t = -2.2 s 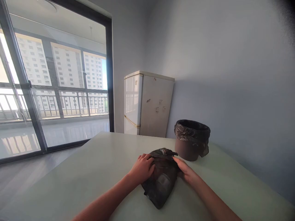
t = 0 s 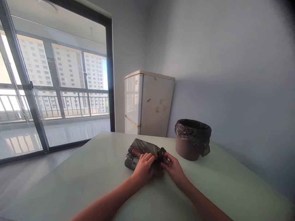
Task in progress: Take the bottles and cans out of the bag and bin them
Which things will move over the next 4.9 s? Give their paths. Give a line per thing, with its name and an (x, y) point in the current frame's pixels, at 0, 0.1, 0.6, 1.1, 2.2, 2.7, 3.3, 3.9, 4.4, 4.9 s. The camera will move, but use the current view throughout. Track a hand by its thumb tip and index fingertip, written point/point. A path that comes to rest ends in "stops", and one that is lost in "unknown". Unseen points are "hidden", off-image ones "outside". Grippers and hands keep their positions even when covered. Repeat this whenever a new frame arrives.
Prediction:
black plastic bag: (146, 155) (145, 155) (147, 160) (146, 159) (148, 160) (141, 160) (145, 161) (151, 161) (154, 162) (157, 160)
left hand: (152, 165)/(156, 163) (152, 160)/(156, 160) (151, 156)/(153, 157) (155, 164)/(157, 166) (148, 155)/(152, 157) (152, 158)/(154, 161) (150, 162)/(156, 159) (144, 164)/(152, 156) (143, 163)/(149, 159) (143, 164)/(147, 154)
right hand: (160, 163)/(163, 160) (160, 162)/(162, 159) (165, 160)/(164, 160) (160, 165)/(159, 161) (169, 159)/(165, 163) (160, 168)/(154, 163) (164, 164)/(163, 168) (175, 153)/(173, 149) (180, 160)/(180, 153) (185, 155)/(179, 148)

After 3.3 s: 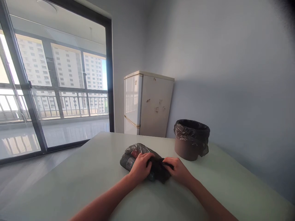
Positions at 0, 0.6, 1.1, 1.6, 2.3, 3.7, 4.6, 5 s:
black plastic bag: (144, 161) (150, 162) (153, 162) (156, 160) (158, 159) stops
left hand: (149, 163)/(155, 159) (143, 164)/(151, 156) (142, 163)/(149, 159) (143, 165)/(147, 154) (145, 158)/(150, 151) (145, 168)/(148, 157) (144, 164)/(147, 155) (144, 163)/(145, 155)
right hand: (164, 164)/(163, 169) (174, 153)/(172, 149) (179, 160)/(179, 153) (184, 155)/(178, 149) (162, 163)/(156, 158) (158, 173)/(151, 176) (163, 164)/(159, 157) (155, 174)/(151, 165)

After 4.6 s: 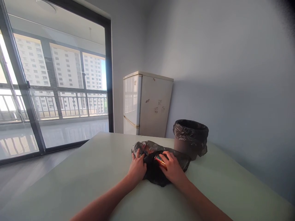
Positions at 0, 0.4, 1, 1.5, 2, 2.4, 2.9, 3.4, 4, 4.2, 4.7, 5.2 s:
black plastic bag: (157, 161) (157, 160) (157, 162) (157, 164) (157, 162) (158, 164) (158, 166) (159, 169) (159, 168) (159, 168) (158, 173) (161, 176)
clear plastic bottle with teal cap: hidden hidden hidden hidden hidden hidden hidden (148, 169) (148, 169) (148, 167) (152, 161) (166, 155)
left hand: (144, 164)/(146, 155) (143, 163)/(144, 155) (141, 162)/(144, 156) (139, 165)/(144, 156) (139, 164)/(145, 157) (141, 165)/(145, 156) (140, 165)/(146, 156) (141, 162)/(145, 156) (142, 162)/(145, 157) (141, 161)/(145, 157) (139, 159)/(145, 151) (159, 172)/(161, 154)
right hand: (162, 164)/(158, 157) (154, 174)/(151, 165) (156, 172)/(153, 171) (161, 185)/(154, 182) (160, 179)/(153, 180) (157, 185)/(147, 176) (157, 184)/(150, 182) (162, 206)/(156, 209) (155, 182)/(146, 176) (155, 178)/(147, 175) (161, 167)/(159, 161) (179, 154)/(181, 151)

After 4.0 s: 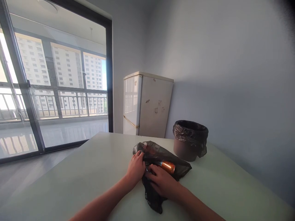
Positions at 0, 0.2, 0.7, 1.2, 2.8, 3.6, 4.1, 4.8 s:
black plastic bag: (158, 168) (158, 169) (158, 174) (160, 176) hidden (158, 162) (159, 164) (158, 170)
clear plastic bottle with teal cap: (147, 169) (148, 168) (152, 161) (166, 156) (116, 144) (100, 147) stops
left hand: (141, 162)/(145, 158) (141, 162)/(145, 158) (139, 160)/(144, 151) (158, 173)/(160, 155) unknown
right hand: (154, 182)/(145, 177) (154, 179)/(147, 176) (161, 167)/(158, 161) (179, 155)/(181, 151) (109, 158)/(115, 147) (95, 161)/(102, 149) (101, 166)/(108, 150) (160, 172)/(166, 182)

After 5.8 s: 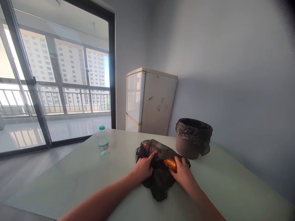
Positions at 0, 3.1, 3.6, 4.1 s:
black plastic bag: (159, 166) hidden (164, 162) hidden
orange drink can: (171, 164) (122, 147) stops
right hand: (173, 167)/(174, 158) (117, 154)/(125, 145) (121, 157)/(128, 144) (147, 167)/(149, 174)

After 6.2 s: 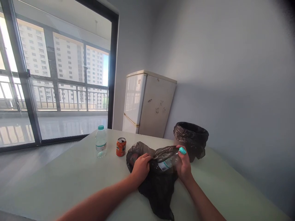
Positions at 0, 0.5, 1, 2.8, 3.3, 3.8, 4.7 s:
black plastic bag: (156, 177) (156, 177) (154, 177) (158, 167) (158, 168) (158, 169) (158, 172)
clear plastic bottle with teal cap: (169, 162) (178, 164) (170, 159) hidden (98, 151) (92, 154) (89, 155)
left hand: (146, 164)/(155, 160) (148, 165)/(151, 167) (149, 165)/(151, 166) (151, 170)/(152, 169) (151, 170)/(152, 169) unknown
right hand: (179, 152)/(175, 146) (182, 153)/(182, 149) (166, 159)/(167, 153) unknown

